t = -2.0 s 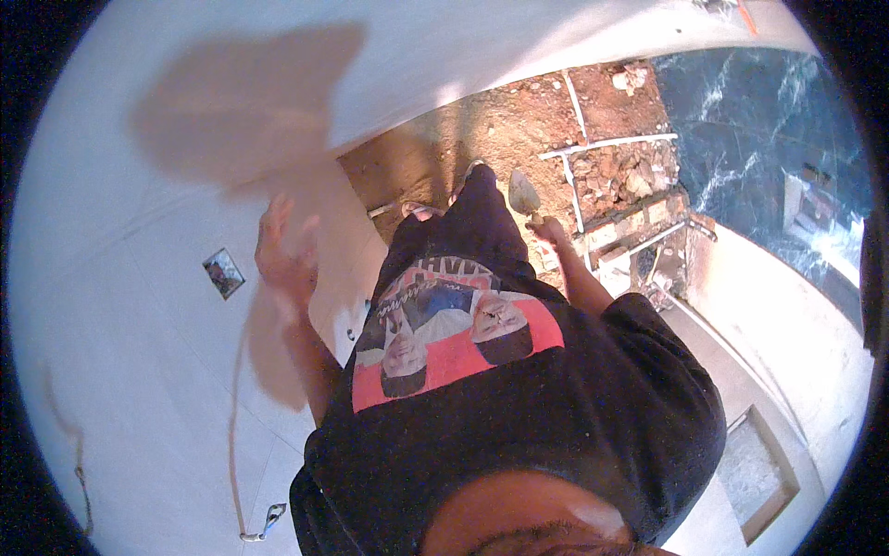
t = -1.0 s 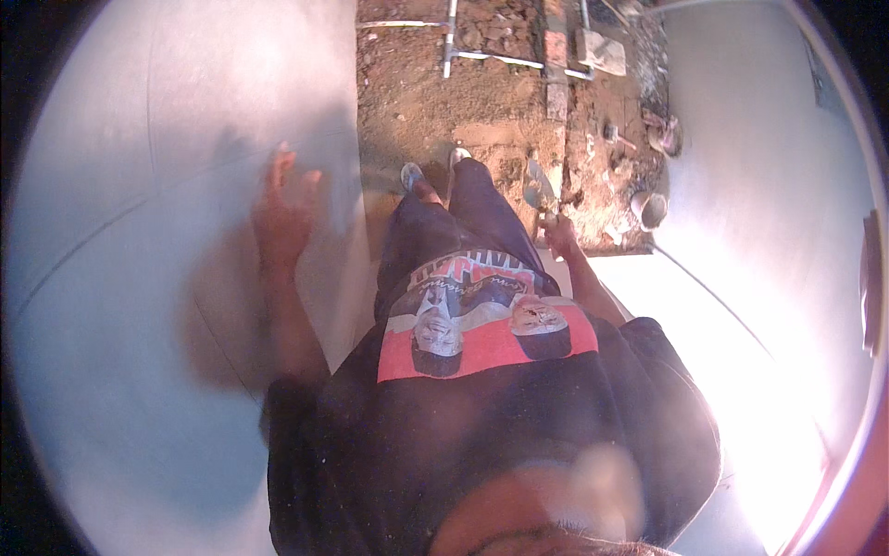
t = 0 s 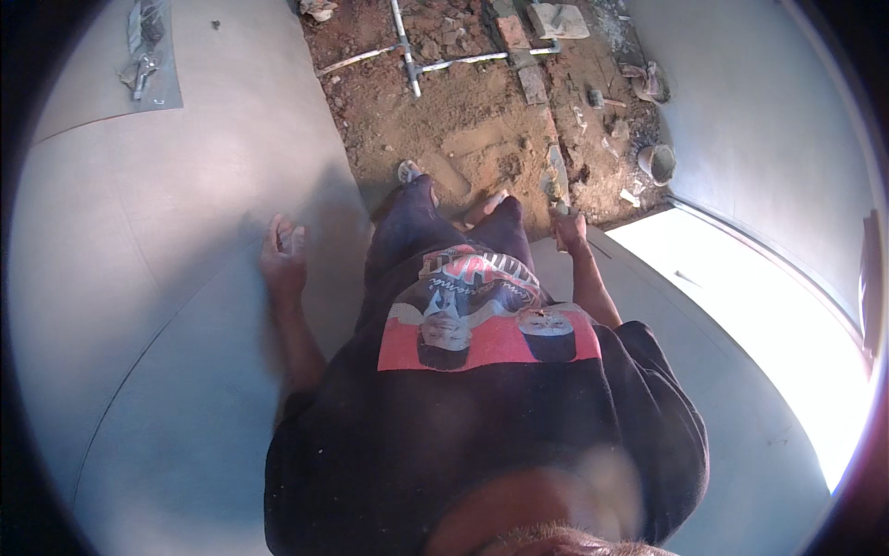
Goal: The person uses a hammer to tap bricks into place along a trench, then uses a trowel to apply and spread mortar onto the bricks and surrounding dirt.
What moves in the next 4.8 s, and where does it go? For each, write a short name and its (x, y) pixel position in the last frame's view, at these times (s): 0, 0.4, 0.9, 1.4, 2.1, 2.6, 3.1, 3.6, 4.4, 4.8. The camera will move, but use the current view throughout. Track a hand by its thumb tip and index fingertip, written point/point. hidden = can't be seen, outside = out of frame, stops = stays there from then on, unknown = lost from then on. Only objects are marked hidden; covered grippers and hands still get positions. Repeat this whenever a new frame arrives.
metal trowel with pale handle: (557, 185) (534, 196) (503, 90) (533, 151) (480, 86) (494, 186) (436, 138) (477, 176) (484, 170) (469, 165)
left hand: (297, 228)/(277, 215) (288, 224)/(266, 211) (311, 236)/(289, 222) (290, 224)/(270, 209) (298, 271)/(274, 255) (291, 269)/(270, 255) (288, 264)/(266, 248) (286, 252)/(265, 235) (280, 251)/(260, 234) (279, 258)/(258, 239)
right hand: (550, 209)/(555, 214) (533, 225)/(533, 227) (507, 122)/(517, 124) (535, 175)/(539, 175) (493, 111)/(500, 113) (503, 205)/(506, 207) (450, 165)/(458, 167) (491, 195)/(497, 199) (486, 195)/(493, 194) (478, 186)/(487, 187)

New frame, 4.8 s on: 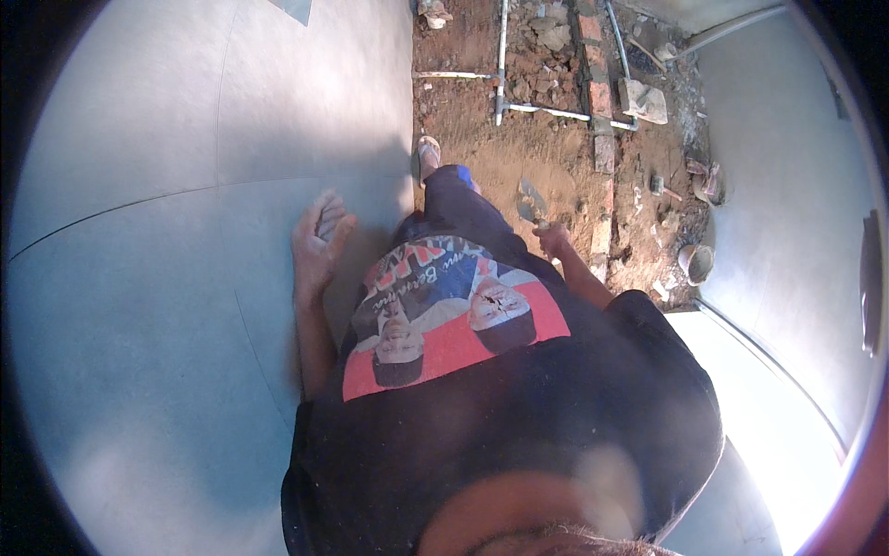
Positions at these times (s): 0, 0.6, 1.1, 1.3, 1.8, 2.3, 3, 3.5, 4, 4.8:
metal trowel with pale handle: (532, 207) (550, 184) (535, 211) (535, 229) (550, 233) (576, 249) (577, 266) (599, 259) (590, 294) (507, 298)
left hand: (349, 219)/(332, 194) (355, 226)/(335, 201) (348, 211)/(330, 186) (344, 213)/(327, 188) (373, 229)/(363, 214) (455, 218)/(455, 191) (466, 211)/(465, 211) (488, 184)/(487, 186) (497, 146)/(495, 150) (521, 139)/(518, 142)
right hand: (533, 229)/(541, 233) (538, 210)/(543, 213) (533, 231)/(537, 236) (531, 243)/(538, 253) (544, 255)/(549, 264) (559, 267)/(561, 276) (554, 274)/(549, 283) (573, 261)/(566, 270) (566, 294)/(557, 299) (489, 292)/(480, 297)

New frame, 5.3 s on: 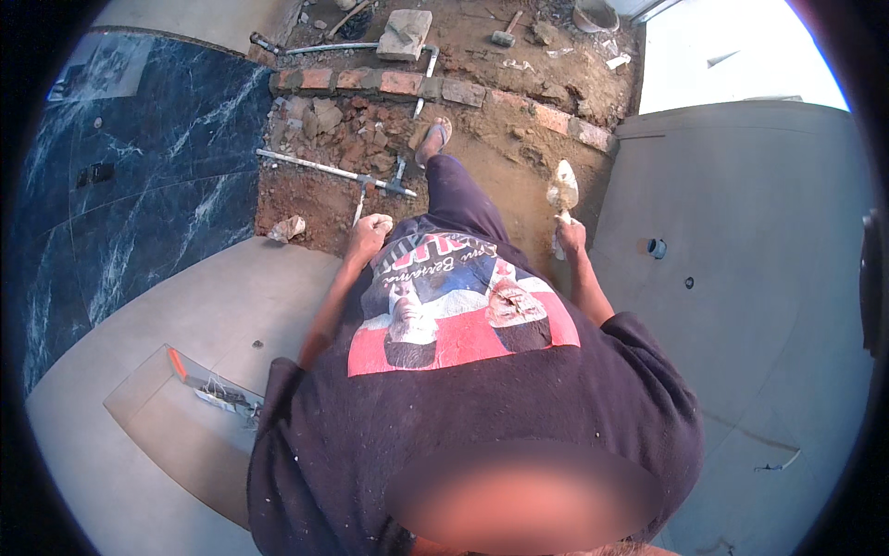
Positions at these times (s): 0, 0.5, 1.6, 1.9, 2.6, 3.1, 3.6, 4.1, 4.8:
metal trowel with pale handle: (563, 193) (567, 141) (560, 174) (515, 154) (495, 136) (521, 126) (532, 138) (468, 123) (549, 147)
left hand: (388, 224)/(390, 221) (395, 257)/(394, 254) (463, 115)/(457, 109) (466, 112)/(462, 106) (464, 112)/(460, 105) (458, 115)/(453, 107) stops
right hand: (556, 216)/(557, 225) (564, 177)/(570, 184) (547, 182)/(548, 187) (507, 174)/(516, 173) (488, 156)/(498, 154) (506, 142)/(514, 143) (505, 157)/(513, 155) (461, 147)/(470, 142) (524, 157)/(530, 160)

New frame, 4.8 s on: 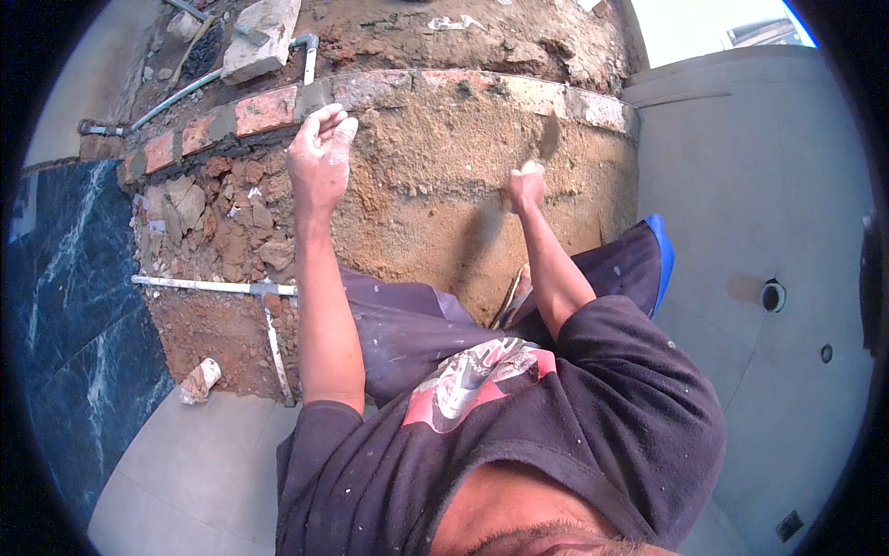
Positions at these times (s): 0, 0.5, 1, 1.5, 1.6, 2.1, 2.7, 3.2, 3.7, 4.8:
metal trowel with pale handle: (546, 145) (454, 142) (406, 175) (504, 191) (455, 186) (405, 155) (390, 76) (450, 23) (434, 38) (396, 44)
left hand: (350, 123)/(340, 108) (346, 124)/(334, 111) (361, 114)/(347, 103) (339, 120)/(329, 108) (329, 125)/(319, 115) (302, 128)/(297, 118) (338, 104)/(329, 102) (397, 104)/(380, 84) (402, 110)/(387, 89) (376, 102)/(356, 96)
right hand: (507, 173)/(517, 176) (442, 189)/(460, 178) (407, 213)/(421, 200) (468, 217)/(482, 218) (429, 223)/(445, 216) (405, 204)/(417, 188) (436, 117)/(439, 99) (427, 68)/(425, 54) (407, 71)/(403, 68) (385, 85)/(386, 70)

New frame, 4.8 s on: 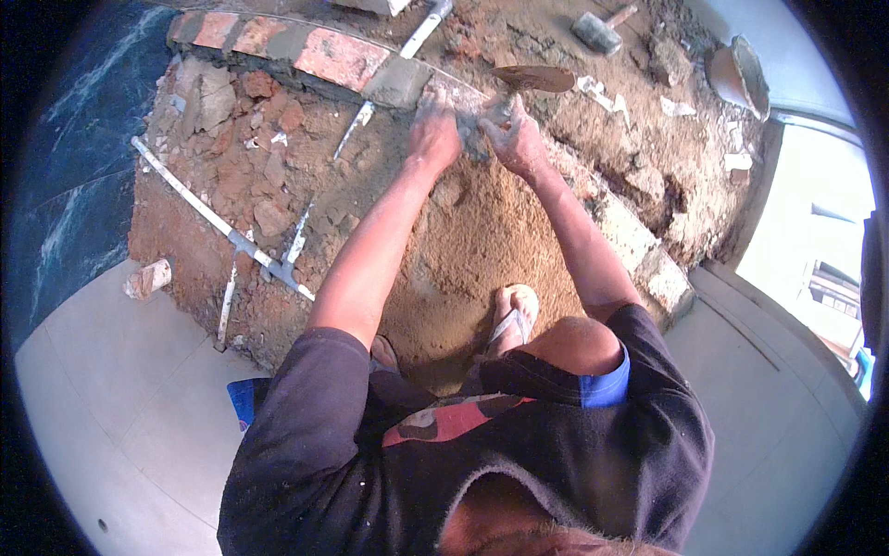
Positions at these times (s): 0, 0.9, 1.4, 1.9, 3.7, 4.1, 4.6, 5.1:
metal trowel with pale handle: (529, 83) (409, 149) (437, 147) (469, 176) (430, 192) (393, 184) (500, 193) (563, 217)
left hand: (463, 128)/(446, 105) (257, 198)/(247, 181) (258, 219)/(248, 202) (242, 229)/(231, 214) (241, 214)/(227, 191) (236, 220)/(222, 197) (233, 200)/(222, 174) (246, 177)/(240, 154)
right hand: (484, 124)/(498, 105) (435, 167)/(440, 142) (466, 179)/(466, 173) (485, 213)/(484, 213) (467, 206)/(460, 183) (425, 214)/(434, 196) (493, 244)/(512, 224) (541, 274)/(560, 263)

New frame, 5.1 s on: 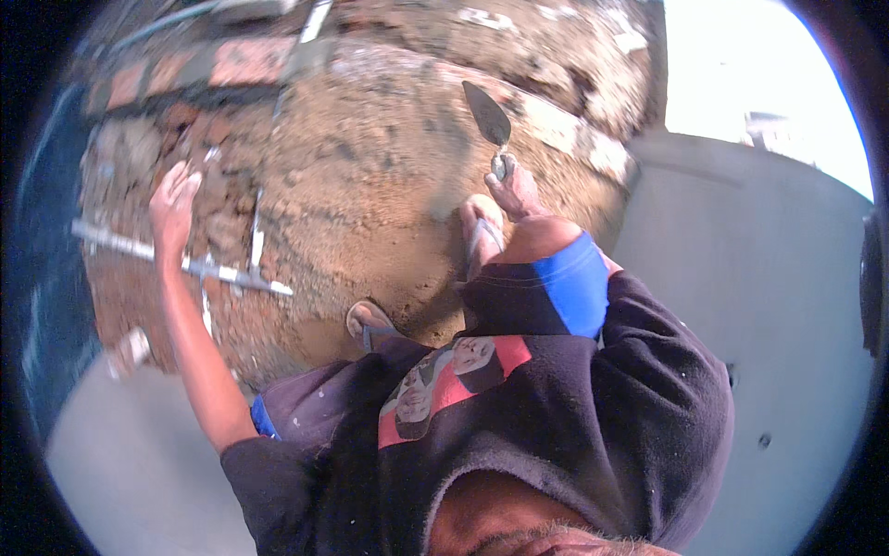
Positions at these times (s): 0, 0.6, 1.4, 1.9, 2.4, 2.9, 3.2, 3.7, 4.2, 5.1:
metal trowel with pale handle: (490, 122) (606, 227) (566, 184) (454, 167) (479, 151) (482, 192) (375, 168) (381, 165) (317, 164) (338, 143)
left hand: (194, 177)/(182, 163) (479, 84)/(469, 52) (492, 171)/(485, 113) (536, 237)/(538, 160) (491, 241)/(492, 153) (463, 238)/(455, 148) (446, 212)/(436, 129) (435, 210)/(425, 128) (419, 188)/(402, 109) (358, 187)/(343, 111)
right hand: (490, 177)/(503, 165) (587, 250)/(593, 249) (536, 213)/(546, 211) (432, 208)/(448, 197) (453, 181)/(464, 176) (433, 214)/(443, 212) (348, 220)/(365, 207) (361, 214)/(377, 200) (309, 202)/(320, 184) (320, 178)/(336, 161)

